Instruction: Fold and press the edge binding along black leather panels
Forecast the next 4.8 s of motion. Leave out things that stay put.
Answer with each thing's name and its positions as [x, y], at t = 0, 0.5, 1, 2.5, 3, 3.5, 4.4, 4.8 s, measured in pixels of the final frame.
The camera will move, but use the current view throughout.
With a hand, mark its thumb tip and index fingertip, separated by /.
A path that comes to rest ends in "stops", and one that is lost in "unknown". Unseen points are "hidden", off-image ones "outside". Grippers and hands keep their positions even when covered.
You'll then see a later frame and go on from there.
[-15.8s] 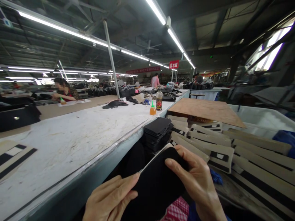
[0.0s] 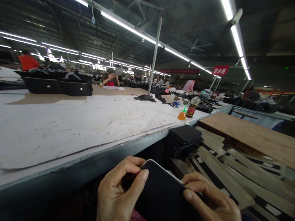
black leather panel with beige backing: [159, 193] [157, 193] [159, 191] [165, 191] [167, 204] [165, 201] [164, 188] [160, 192]
left hand: [145, 169]/[143, 184] [144, 167]/[142, 182] [145, 165]/[141, 180] [150, 163]/[153, 168] unknown

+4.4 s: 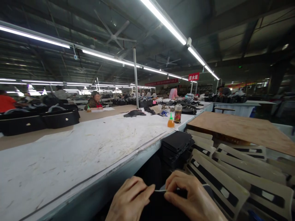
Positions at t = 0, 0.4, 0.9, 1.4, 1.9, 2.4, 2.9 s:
black leather panel with beige backing: [158, 206] [158, 212] [157, 211] [158, 213] [155, 193] [164, 205] [168, 208]
left hand: [144, 196]/[156, 186] [149, 202]/[154, 206] unknown
right hand: [166, 193]/[171, 203] [159, 198]/[161, 204] [168, 213]/[158, 202] outside/[160, 211] [177, 177]/[178, 186] [184, 172]/[180, 175] [182, 172]/[183, 177]

